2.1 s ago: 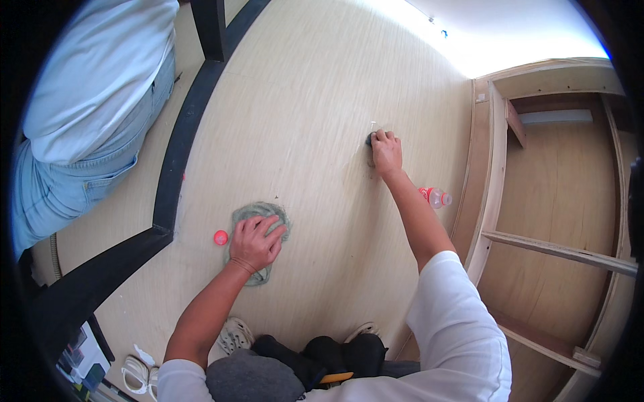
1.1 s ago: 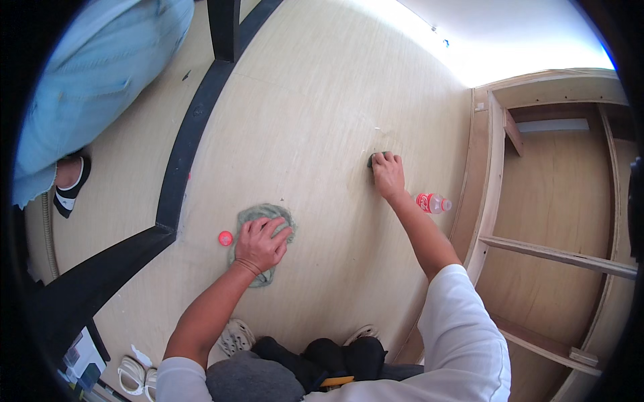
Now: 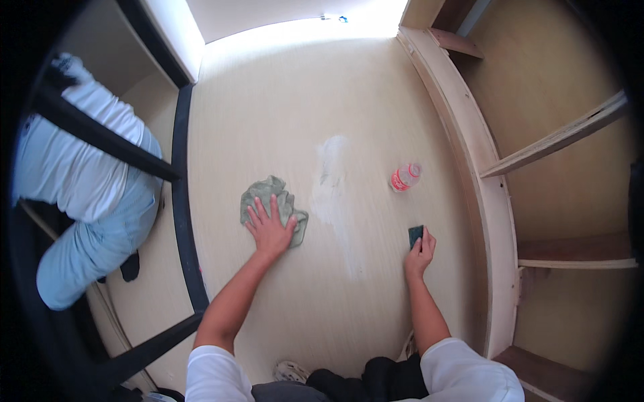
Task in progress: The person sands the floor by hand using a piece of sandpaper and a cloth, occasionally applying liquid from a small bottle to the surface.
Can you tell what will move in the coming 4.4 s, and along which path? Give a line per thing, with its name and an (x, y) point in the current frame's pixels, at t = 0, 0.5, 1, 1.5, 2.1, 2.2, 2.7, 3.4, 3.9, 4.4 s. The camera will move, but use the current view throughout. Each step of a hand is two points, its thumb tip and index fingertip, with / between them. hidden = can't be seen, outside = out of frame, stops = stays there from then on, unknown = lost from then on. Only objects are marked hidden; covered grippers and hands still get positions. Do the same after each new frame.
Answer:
gray-green cloth: (272, 209) (301, 144) (309, 242) (321, 187) (326, 282) (326, 282) (326, 282) (326, 282) (309, 236) (308, 164)
dark green sandpaper piece: (417, 236) (412, 243) (415, 240) (411, 241) (337, 192) (335, 204) (337, 219) (330, 170) (358, 201) (434, 261)
left hand: (288, 216)/(269, 194) (310, 153)/(309, 135) (299, 252)/(306, 234) (330, 201)/(331, 181) (345, 299)/(339, 276) stops
right hand: (420, 239)/(425, 226) (415, 248)/(420, 237) (417, 245)/(423, 233) (413, 246)/(419, 233) (338, 200)/(335, 194) (339, 210)/(336, 204) (337, 220)/(335, 215) (334, 177)/(332, 173) (367, 207)/(358, 195) (437, 265)/(436, 249)

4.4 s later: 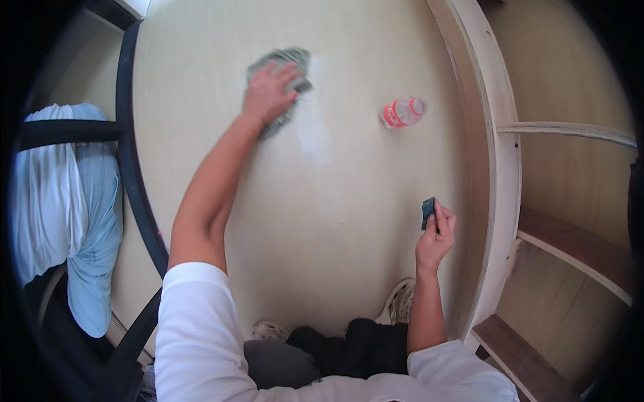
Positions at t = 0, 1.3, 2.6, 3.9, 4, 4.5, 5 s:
gray-green cloth: (280, 85) (293, 285) (293, 285) (293, 285) (293, 285) (293, 285) (189, 165)
dark green sandpaper piece: (429, 212) (278, 210) (257, 230) (246, 226) (239, 204) (237, 197) (366, 211)
left hand: (292, 95)/(297, 73) (301, 293)/(313, 282) (302, 301)/(313, 289) (302, 302)/(314, 290) (303, 302)/(315, 290) (304, 299)/(315, 288) (204, 168)/(199, 147)
right hand: (431, 217)/(433, 200) (293, 210)/(285, 201) (265, 231)/(259, 224) (254, 226)/(246, 219) (250, 214)/(244, 207) (247, 205)/(245, 202) (378, 203)/(370, 196)

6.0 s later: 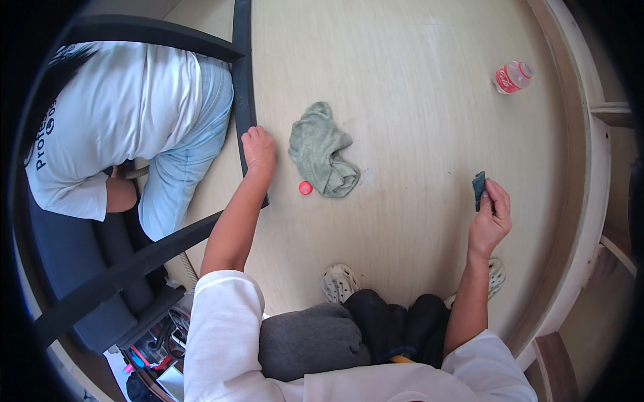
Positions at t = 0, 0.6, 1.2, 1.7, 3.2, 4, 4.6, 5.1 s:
gray-green cloth: (321, 151) (321, 151) (321, 151) (321, 151) (305, 169) (300, 153) (316, 201) (312, 183)
dark green sandpaper piece: (479, 189) (478, 192) (450, 188) (402, 198) stops
red bottle cap: (306, 188) (306, 188) (306, 188) (306, 188) hidden (264, 256) hidden hidden
left hand: (263, 142)/(262, 139) (274, 136)/(273, 136) (283, 187)/(279, 180) (288, 181)/(270, 164) (305, 242)/(302, 230) (272, 256)/(268, 243) (269, 253)/(265, 241) (258, 246)/(256, 235)
right hand: (487, 191)/(486, 179) (487, 194)/(486, 182) (462, 187)/(459, 176) (341, 151)/(335, 143) (282, 187)/(284, 181) (275, 163)/(275, 160) (285, 211)/(287, 207) (281, 197)/(284, 195)

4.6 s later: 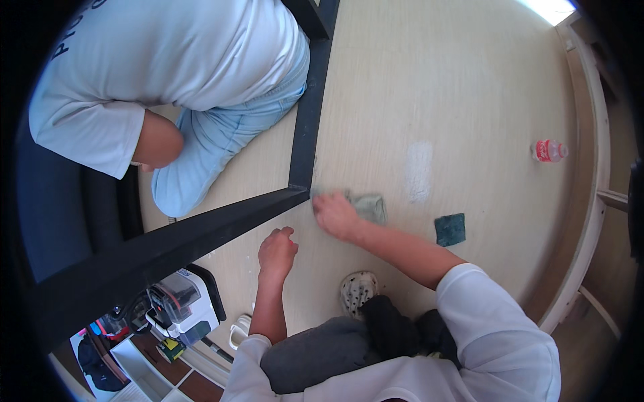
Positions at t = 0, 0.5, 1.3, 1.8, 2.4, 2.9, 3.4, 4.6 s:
gray-green cloth: (355, 207) (358, 189) (346, 193) (399, 128) (411, 156) (375, 198) (387, 119) (385, 146)
dark green sandpaper piece: (450, 229) (450, 229) (450, 229) (450, 229) (450, 229) (450, 229) hidden (405, 79)
left hand: (292, 249)/(289, 235) (275, 239)/(276, 227) (267, 236)/(268, 226) (259, 237)/(258, 228) (297, 234)/(291, 227) (337, 181)/(335, 168) (337, 198)/(332, 181) (396, 176)/(399, 157)
right hand: (319, 209)/(321, 206) (321, 194)/(322, 193) (323, 201)/(320, 191) (377, 154)/(374, 139) (394, 153)/(405, 134) (365, 203)/(361, 187) (374, 123)/(379, 109) (414, 94)/(408, 85)

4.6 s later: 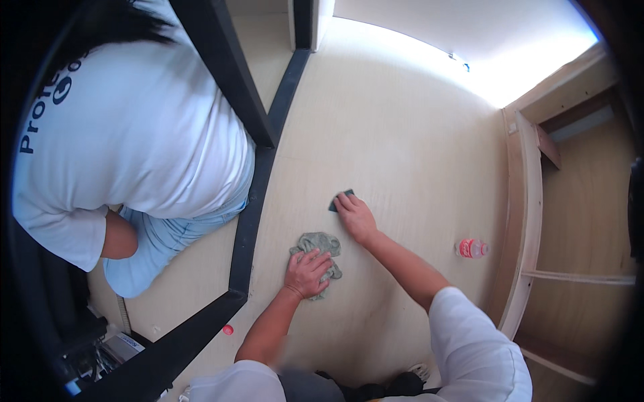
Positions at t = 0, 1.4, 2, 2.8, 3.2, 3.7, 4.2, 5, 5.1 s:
gray-green cloth: (316, 258) (316, 258) (316, 258) (316, 258) (319, 253) (313, 148) (317, 244) (342, 293) (319, 301)
dark green sandpaper piece: (341, 200) (320, 157) (320, 145) (312, 165) (323, 168) (417, 235) (416, 231) (420, 265) (423, 303)
right hand: (349, 205)/(345, 196) (323, 167)/(322, 163) (324, 161)/(323, 160) (310, 186)/(309, 181) (331, 184)/(326, 174) (416, 246)/(416, 232) (414, 244)/(416, 230) (426, 272)/(428, 263) (427, 309)/(429, 301)

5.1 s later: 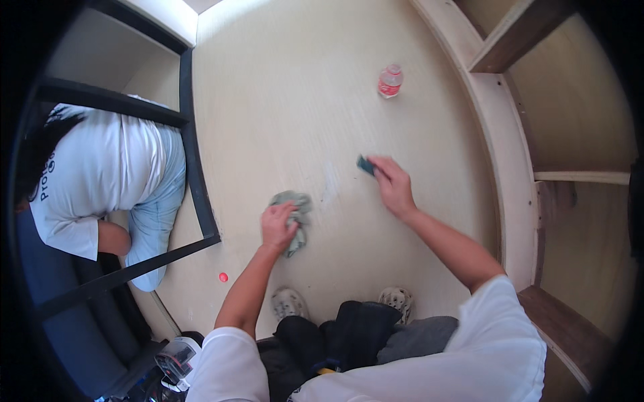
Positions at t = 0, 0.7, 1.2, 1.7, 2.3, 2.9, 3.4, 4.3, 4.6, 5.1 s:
gray-green cloth: (290, 219) (367, 241) (282, 249) (313, 263) (313, 263) (313, 263) (313, 263) (300, 275) (264, 314) (261, 322)
dark green sandpaper piece: (367, 166) (420, 208) (391, 212) (376, 232) (376, 232) (376, 232) (376, 232) (376, 232) (376, 232) (308, 218)
small clear bottle with red label: (390, 81) (390, 81) (390, 81) (390, 81) (326, 98) (233, 216) (232, 231) (330, 160) stops
left hand: (289, 218)/(288, 203) (375, 252)/(387, 240) (302, 250)/(285, 235) (324, 269)/(316, 253) (332, 266)/(324, 253) (310, 273)/(297, 266) unknown
right hand: (377, 169)/(370, 159) (431, 211)/(432, 198) (402, 220)/(399, 208) (380, 150)/(414, 117) (326, 103)/(343, 78) (257, 197)/(238, 192) (252, 209)/(236, 207) (333, 163)/(353, 134) (372, 205)/(376, 178) (323, 213)/(308, 204)

